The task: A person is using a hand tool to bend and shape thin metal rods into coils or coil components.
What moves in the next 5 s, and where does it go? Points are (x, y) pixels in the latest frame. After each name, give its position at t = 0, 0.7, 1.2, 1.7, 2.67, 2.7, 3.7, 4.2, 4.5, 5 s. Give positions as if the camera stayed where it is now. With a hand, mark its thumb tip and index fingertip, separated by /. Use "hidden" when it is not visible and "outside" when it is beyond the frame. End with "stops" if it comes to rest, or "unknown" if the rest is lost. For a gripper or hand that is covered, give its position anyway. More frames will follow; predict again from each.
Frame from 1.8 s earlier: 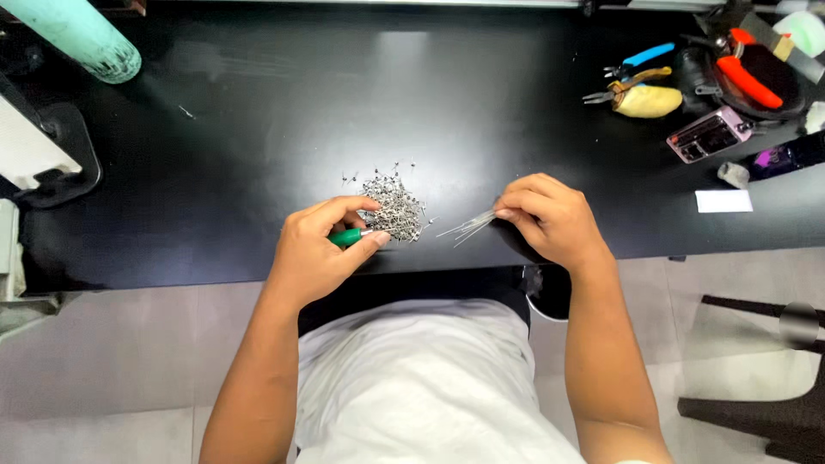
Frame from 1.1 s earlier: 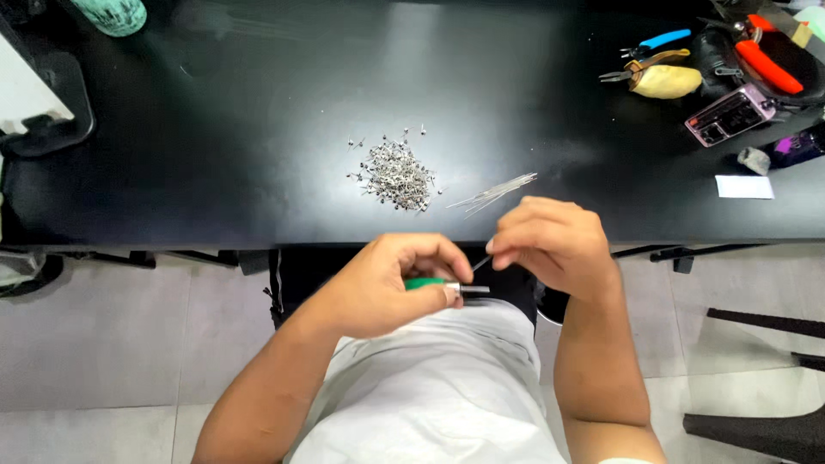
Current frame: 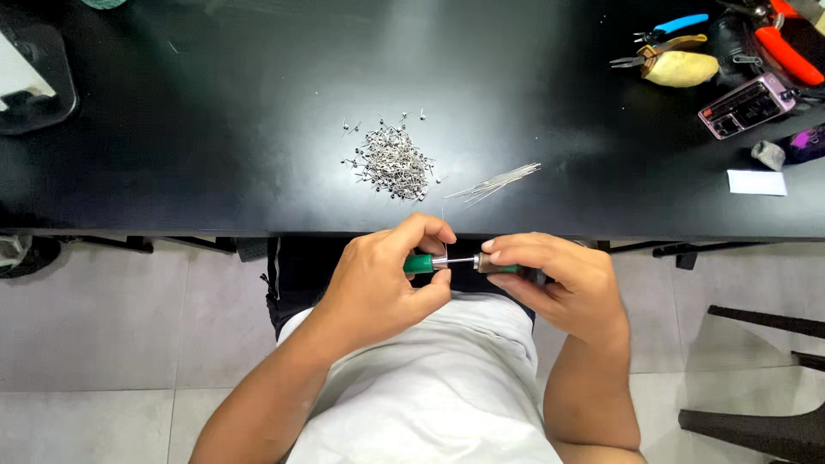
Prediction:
green-handled mandrel tool with steel pin: (424, 263) (444, 278) (436, 274) (433, 275) (392, 239) (399, 245) (422, 262) (430, 268) stops
green and brown winding tool with metal socket: (498, 263) (482, 278) (469, 272) (477, 271) hidden hidden (493, 259) (472, 269) stops
thin metal rod: (445, 237) (455, 264) (444, 283) (452, 276) hidden hidden hidden hidden hidden hidden
thin metal rod: hidden hidden hidden hidden hidden hidden (442, 236) (450, 250) (441, 285) (447, 267)
left hand: (445, 277)/(448, 246) (443, 283)/(464, 262) (424, 272)/(436, 274) (434, 277)/(457, 260) (425, 233)/(429, 203) (430, 241)/(436, 212) (441, 275)/(448, 249) (444, 281)/(444, 254) (422, 272)/(425, 280) (428, 265)/(457, 237)
right hand: (492, 272)/(492, 261) (493, 248)/(495, 303) (476, 271)/(468, 253) (473, 275)/(470, 261) (523, 161)/(522, 167) (525, 159)/(524, 168) (486, 267)/(485, 249) (481, 242)/(493, 288) (463, 283)/(457, 271) (475, 251)/(483, 289)

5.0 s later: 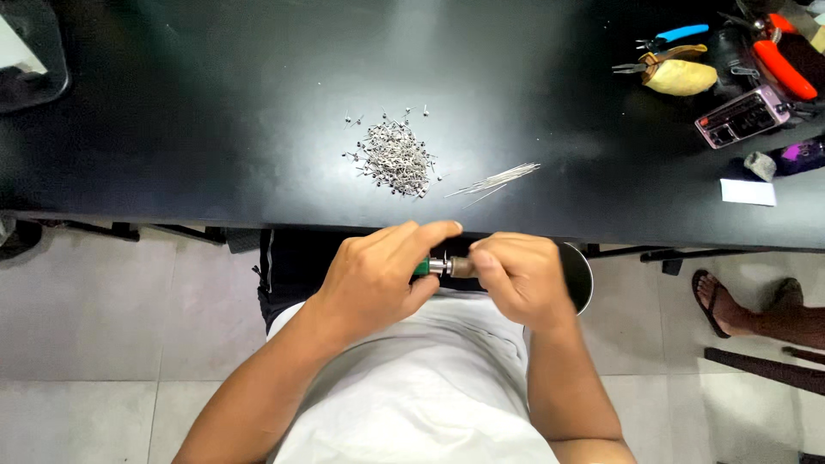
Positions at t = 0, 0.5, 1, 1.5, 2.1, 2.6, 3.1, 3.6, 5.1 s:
green-handled mandrel tool with steel pin: (425, 267) (426, 268) (353, 173) (414, 260) (418, 255) (421, 266) (433, 265) (429, 263) (405, 251)
green and brown winding tool with metal socket: (465, 267) (465, 269) hidden hidden (500, 238) (465, 264) (465, 263) (474, 260) hidden
thin metal rod: hidden hidden hidden hidden (443, 235) (451, 244) (442, 276) (451, 262) hidden
left hand: (427, 261)/(457, 234) (426, 266)/(457, 225) (390, 169)/(365, 131) (440, 266)/(458, 242) (437, 268)/(452, 241) (438, 274)/(448, 253) (421, 259)/(433, 265) (433, 266)/(463, 234) (437, 254)/(444, 225)
right hand: (475, 248)/(480, 286) (470, 248)/(473, 292) (528, 187)/(521, 174) (500, 196)/(506, 199) (496, 244)/(484, 215) (472, 276)/(471, 288) (462, 282)/(460, 260) (473, 264)/(471, 258) (523, 160)/(523, 165)

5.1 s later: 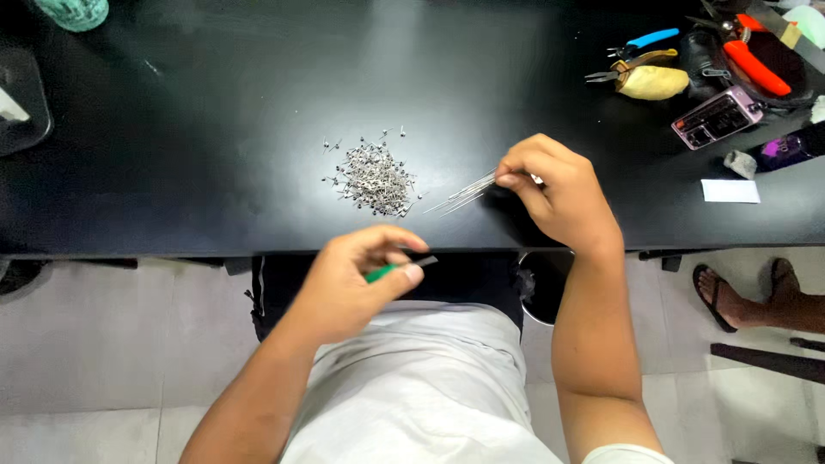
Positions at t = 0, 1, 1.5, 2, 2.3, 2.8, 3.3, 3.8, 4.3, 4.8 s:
green-handled mandrel tool with steel pin: (383, 272) (405, 274) (418, 283) (424, 286) (414, 284) (420, 286) (403, 259) (352, 240) (417, 295) (406, 279)
green and brown winding tool with metal socket: hidden (478, 269) (462, 282) (458, 283) (453, 282) (456, 284) (511, 230) (504, 237) (497, 245) (489, 254)
thin metal rod: hidden (424, 248) (439, 263) (438, 285) (435, 278) (439, 284) hidden hidden hidden hidden
thin metal rod: hidden hidden hidden hidden hidden hidden hidden hidden (465, 286) (431, 265)
left hand: (415, 273)/(421, 244) (426, 285)/(429, 260) (432, 292)/(431, 270) (415, 281)/(444, 263) (415, 285)/(442, 252) (413, 280)/(445, 247) (421, 281)/(421, 195) (393, 233)/(381, 192) (441, 302)/(462, 274) (425, 286)/(442, 264)
right hand: (496, 174)/(497, 179) (472, 278)/(468, 264) (471, 259)/(477, 300) (464, 256)/(475, 305) (458, 264)/(458, 290) (460, 259)/(476, 309) (503, 243)/(496, 213) (493, 173)/(494, 176) (467, 277)/(472, 275) (484, 264)/(471, 234)

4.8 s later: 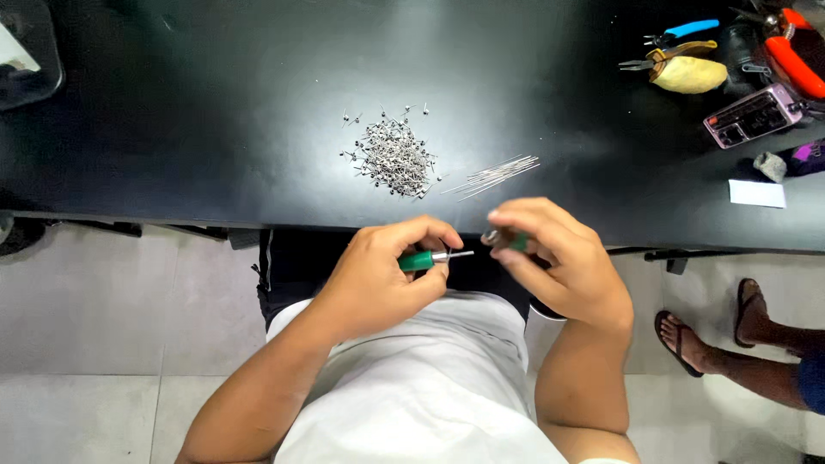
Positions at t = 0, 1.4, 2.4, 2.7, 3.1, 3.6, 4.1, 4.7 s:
green-handled mandrel tool with steel pin: (420, 260) (437, 271) (425, 258) (358, 180) (399, 250) (431, 276) (422, 256) (414, 261)
green and brown winding tool with metal socket: (508, 240) (472, 269) (489, 254) hidden hidden hidden (500, 254) (488, 252)
thin metal rod: (447, 247) (445, 280) (449, 257) hidden hidden hidden hidden hidden
thin metal rod: hidden hidden hidden hidden hidden (476, 264) (447, 232) (442, 235)
left hand: (439, 269)/(458, 247) (423, 268)/(438, 270) (435, 275)/(458, 202) (396, 175)/(374, 134) (430, 250)/(439, 222) (457, 286)/(478, 267) (443, 268)/(451, 240) (435, 273)/(444, 245)
right hand: (501, 250)/(491, 218) (483, 249)/(471, 258) (490, 257)/(480, 239) (532, 186)/(523, 153) (523, 161)/(525, 167) (484, 245)/(484, 248) (489, 263)/(487, 244) (494, 258)/(481, 262)

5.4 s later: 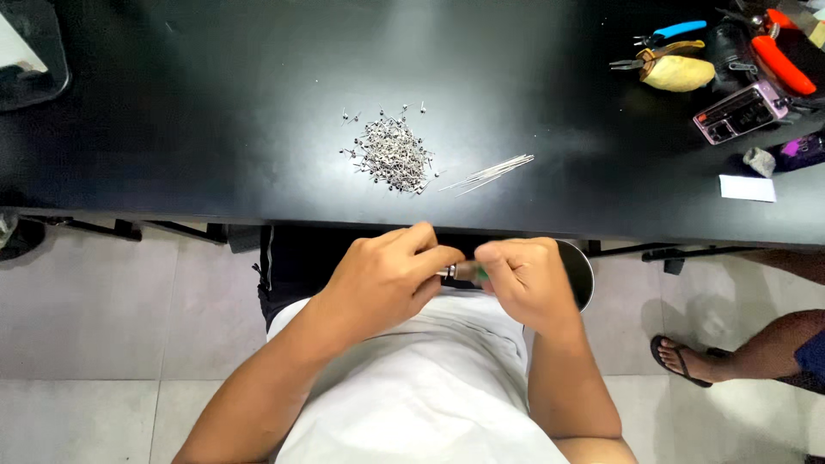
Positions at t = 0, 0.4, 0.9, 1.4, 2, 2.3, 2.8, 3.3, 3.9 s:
green-handled mandrel tool with steel pin: (441, 272) (442, 270) (436, 265) (423, 257) (371, 212) (425, 265) (422, 265) (417, 256) (441, 268)
green and brown winding tool with metal socket: (473, 271) (471, 269) (470, 265) (481, 253) (493, 242) (499, 236) (510, 226) (489, 252) (476, 267)
thin metal rod: (451, 272) (451, 269) (444, 269) (444, 254) hidden hidden hidden hidden hidden
thin metal rod: hidden hidden hidden hidden hidden (486, 230) (460, 236) (440, 228) (454, 266)
left hand: (430, 271)/(449, 261) (425, 263)/(452, 255) (423, 262)/(435, 265) (430, 271)/(454, 199) (406, 212)/(404, 170) (450, 274)/(467, 249) (441, 272)/(458, 254) (439, 266)/(444, 245) (438, 271)/(457, 254)
right hand: (481, 247)/(486, 289) (479, 243)/(484, 291) (464, 280)/(461, 266) (482, 257)/(471, 244) (512, 158)/(510, 159) (497, 210)/(502, 213) (498, 235)/(480, 206) (485, 261)/(485, 248) (484, 236)/(489, 291)

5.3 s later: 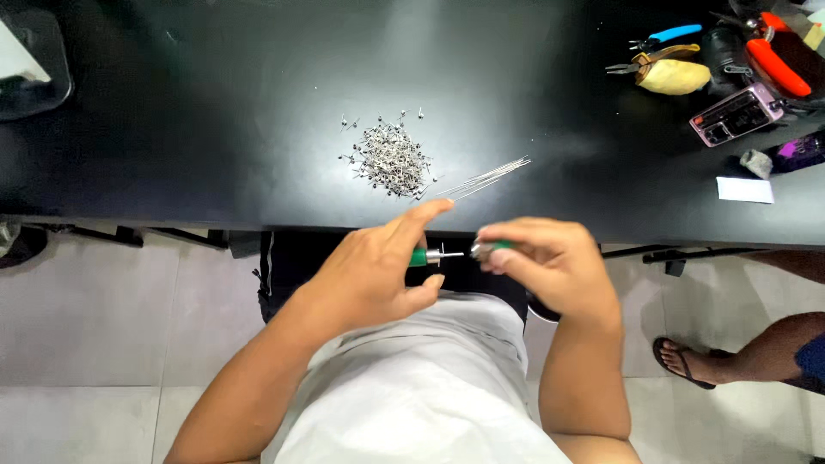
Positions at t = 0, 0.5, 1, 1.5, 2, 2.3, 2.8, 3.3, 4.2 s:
green-handled mandrel tool with steel pin: (421, 256) (362, 203) (430, 269) (427, 281) (422, 280) (421, 293) (431, 285) (432, 283) (405, 237)
green and brown winding tool with metal socket: (492, 249) (501, 250) (510, 250) (520, 251) (493, 280) (469, 296) (463, 286) (469, 285) (553, 206)
thin metal rod: hidden hidden (500, 226) (470, 263) (445, 251) (454, 273) (440, 289) (452, 276) hidden
left hand: (432, 283)/(447, 205) (405, 195)/(391, 166) (454, 277)/(472, 260) (449, 291)/(469, 277) (446, 292)/(448, 268) (437, 305)/(449, 286) (419, 277)/(436, 279) (433, 277)/(462, 251) (423, 249)/(435, 189)
right hand: (493, 255)/(482, 237) (506, 164)/(503, 162) (507, 217)/(513, 226) (478, 254)/(479, 240) (486, 290)/(491, 279) (471, 315)/(471, 319) (467, 302)/(460, 286) (478, 273)/(476, 294) (543, 221)/(546, 178)

